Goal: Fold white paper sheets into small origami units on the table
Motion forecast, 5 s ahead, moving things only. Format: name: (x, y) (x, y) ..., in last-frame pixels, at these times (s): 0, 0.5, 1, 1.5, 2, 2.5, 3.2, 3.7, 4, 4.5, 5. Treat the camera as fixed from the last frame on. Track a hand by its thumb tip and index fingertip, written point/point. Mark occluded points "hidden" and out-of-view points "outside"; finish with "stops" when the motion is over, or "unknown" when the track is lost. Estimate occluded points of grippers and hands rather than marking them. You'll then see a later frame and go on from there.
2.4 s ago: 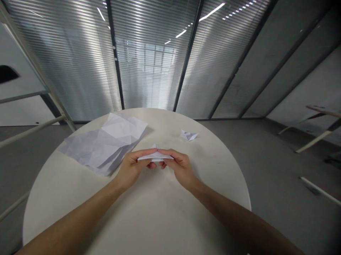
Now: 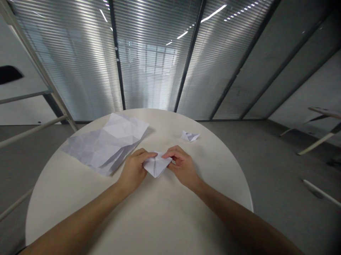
white origami paper: (157, 164) (156, 158) (165, 164) (165, 162) (157, 161) (158, 152) (158, 151) (159, 156) stops
left hand: (149, 163)/(158, 155) (155, 154)/(155, 160) (157, 157)/(156, 167) (157, 175)/(165, 153) (147, 160)/(156, 149) (154, 161)/(153, 156) (152, 159)/(151, 150) (147, 157)/(151, 159) (151, 156)/(142, 153) (148, 154)/(148, 149) (151, 155)/(150, 156)
right hand: (165, 161)/(164, 158) (167, 160)/(164, 150) (161, 166)/(160, 155) (164, 165)/(159, 162) (164, 163)/(158, 149) (167, 160)/(165, 152) (164, 162)/(164, 154) (168, 158)/(164, 158) (169, 155)/(173, 149) (169, 156)/(171, 155) (170, 154)/(169, 156)

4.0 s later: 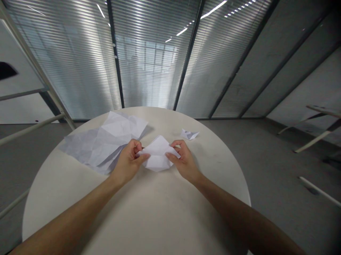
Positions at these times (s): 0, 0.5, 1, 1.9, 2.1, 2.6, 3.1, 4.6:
white origami paper: (159, 154) (158, 154) (159, 152) (158, 151) (160, 155) (158, 152) (159, 159) (161, 161)
left hand: (150, 154)/(141, 151) (147, 153)/(147, 148) (149, 154)/(149, 154) (145, 148)/(144, 141) (147, 151)/(150, 147) (147, 152)/(150, 151) (146, 157)/(152, 149) (146, 166)/(149, 160)
right hand: (168, 153)/(172, 147) (168, 155)/(170, 154) (169, 153)/(168, 154) (167, 158)/(169, 139) (168, 154)/(167, 153) (163, 157)/(172, 140) (161, 164)/(160, 152) (180, 167)/(173, 158)

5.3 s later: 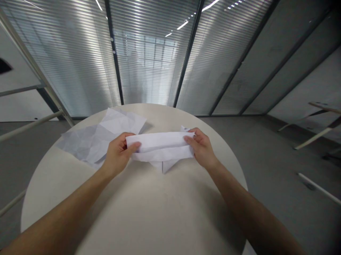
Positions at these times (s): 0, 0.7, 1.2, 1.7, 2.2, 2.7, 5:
white origami paper: (161, 149) (159, 163) (155, 169) (156, 170) (160, 154) (155, 143) (103, 135)
left hand: (139, 143)/(137, 141) (153, 167)/(154, 161) (144, 157)/(148, 152) (150, 160)/(147, 158) (145, 150)/(134, 158) (126, 134)/(122, 146) (79, 133)/(62, 132)
right hand: (184, 138)/(187, 137) (166, 158)/(165, 145) (166, 156)/(161, 152) (166, 174)/(157, 154) (178, 154)/(175, 151) (182, 139)/(178, 139) (193, 125)/(196, 122)

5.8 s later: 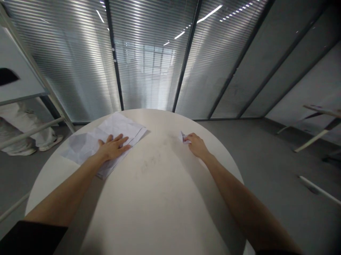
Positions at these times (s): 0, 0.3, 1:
white origami paper: (186, 139) (172, 145) (155, 164)
left hand: (129, 147)/(126, 140) (131, 142)/(130, 134) (150, 163)/(153, 161)
right hand: (191, 143)/(183, 142) (178, 148)/(174, 149) (162, 164)/(162, 166)

